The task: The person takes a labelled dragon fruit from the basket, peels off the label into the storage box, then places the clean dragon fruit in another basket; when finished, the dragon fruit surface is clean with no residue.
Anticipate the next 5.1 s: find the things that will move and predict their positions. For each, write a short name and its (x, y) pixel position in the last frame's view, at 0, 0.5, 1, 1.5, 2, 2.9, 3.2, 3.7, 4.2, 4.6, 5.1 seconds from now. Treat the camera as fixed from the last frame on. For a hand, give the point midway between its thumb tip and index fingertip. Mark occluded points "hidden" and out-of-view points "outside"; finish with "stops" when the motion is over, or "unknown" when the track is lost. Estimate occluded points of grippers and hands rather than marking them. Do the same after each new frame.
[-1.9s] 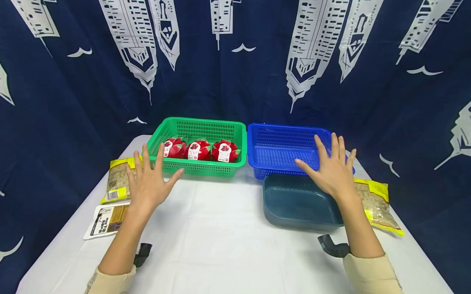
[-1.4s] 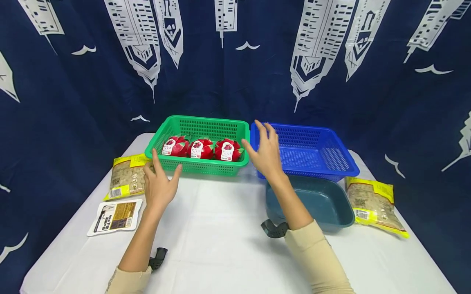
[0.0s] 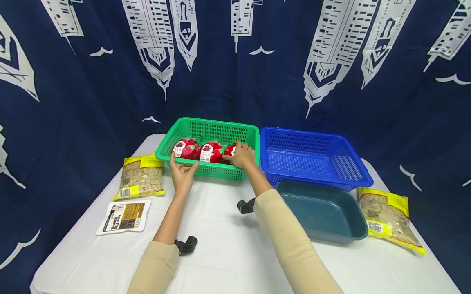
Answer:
red dragon fruit with green leaves: (233, 153) (231, 153) (231, 153) (232, 153) (237, 137) (236, 217) (230, 216) (223, 206) stops
white fruit label sticker: (234, 150) (234, 151) (233, 151) (234, 150) (242, 136) (247, 224) (236, 222) (231, 208) (236, 206) stops
left hand: (190, 156) (190, 156) (190, 156) (190, 156) (188, 157) (187, 156) (187, 156) (187, 156) (185, 156) (221, 176) (234, 201)
right hand: (236, 147) (235, 148) (233, 147) (234, 146) (241, 130) (238, 218) (229, 219) (228, 208) (241, 204) (240, 203) (246, 195)

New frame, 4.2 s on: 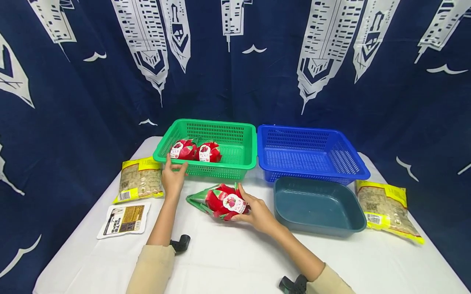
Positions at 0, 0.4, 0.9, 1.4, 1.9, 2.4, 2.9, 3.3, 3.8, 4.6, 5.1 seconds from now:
white fruit label sticker: (234, 203) (233, 202) (232, 201) (232, 201) (232, 201) (232, 202) (236, 202) (289, 190) (298, 207) (291, 205) (290, 205)
left hand: (182, 157) (219, 174) (232, 199) stops
right hand: (240, 202) (239, 201) (245, 193) (246, 199) (247, 199) (247, 202) (256, 199) (306, 184) (307, 196) (297, 202) (294, 205)

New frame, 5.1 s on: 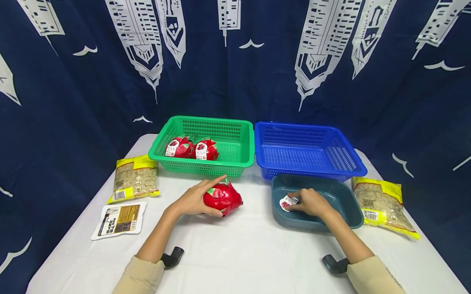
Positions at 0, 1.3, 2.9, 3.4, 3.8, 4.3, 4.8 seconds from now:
red dragon fruit with green leaves: (222, 198) (224, 207) (291, 148) (298, 149) (310, 150) (325, 152) (322, 149)
left hand: (229, 194) (222, 201) (291, 145) (299, 145) unknown
right hand: (292, 202) (359, 157) (358, 163) stops

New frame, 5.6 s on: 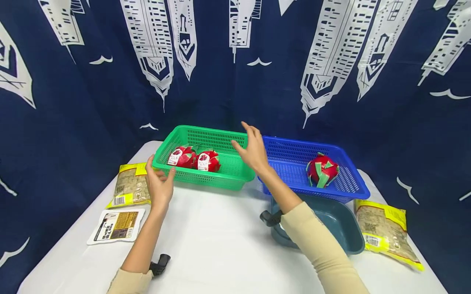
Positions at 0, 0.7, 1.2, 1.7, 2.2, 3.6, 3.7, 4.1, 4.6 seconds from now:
red dragon fruit with green leaves: (208, 162) (206, 161) (209, 158) (228, 149) (231, 235) (223, 220) stops
white fruit label sticker: (203, 163) (203, 160) (209, 154) (230, 151) (235, 237) (232, 219) stops
left hand: (171, 160) (186, 167) (186, 167) (186, 167) (186, 168) (234, 215) stops
right hand: (243, 132) (206, 157) (212, 151) (232, 150) (236, 233) (241, 218) (241, 217) stops

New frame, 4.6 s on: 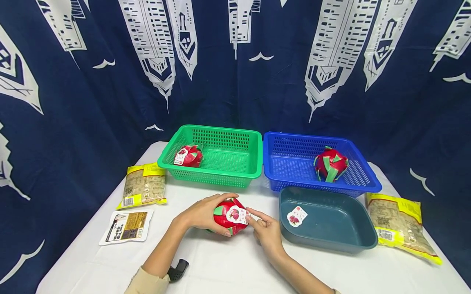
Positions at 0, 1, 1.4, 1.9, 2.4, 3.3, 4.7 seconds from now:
red dragon fruit with green leaves: (230, 216) (229, 216) (230, 213) (229, 213) (229, 212) (228, 212) (292, 133)
white fruit label sticker: (238, 215) (238, 217) (291, 198) (321, 223) (315, 221) stops
left hand: (240, 214) (239, 214) (237, 212) (237, 212) (236, 211) (236, 210) (295, 131)
right hand: (252, 213) (254, 216) (312, 199) (327, 211) (317, 216) (317, 221) (368, 177)

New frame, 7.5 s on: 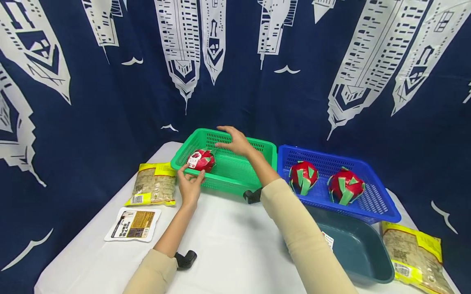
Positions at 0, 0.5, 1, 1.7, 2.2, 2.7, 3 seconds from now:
red dragon fruit with green leaves: (202, 161) (199, 161) (206, 162) (207, 162) (208, 161) (214, 157) (234, 146)
right hand: (221, 136) (201, 159) (209, 161) (209, 155) (215, 156) (219, 149) (240, 141)

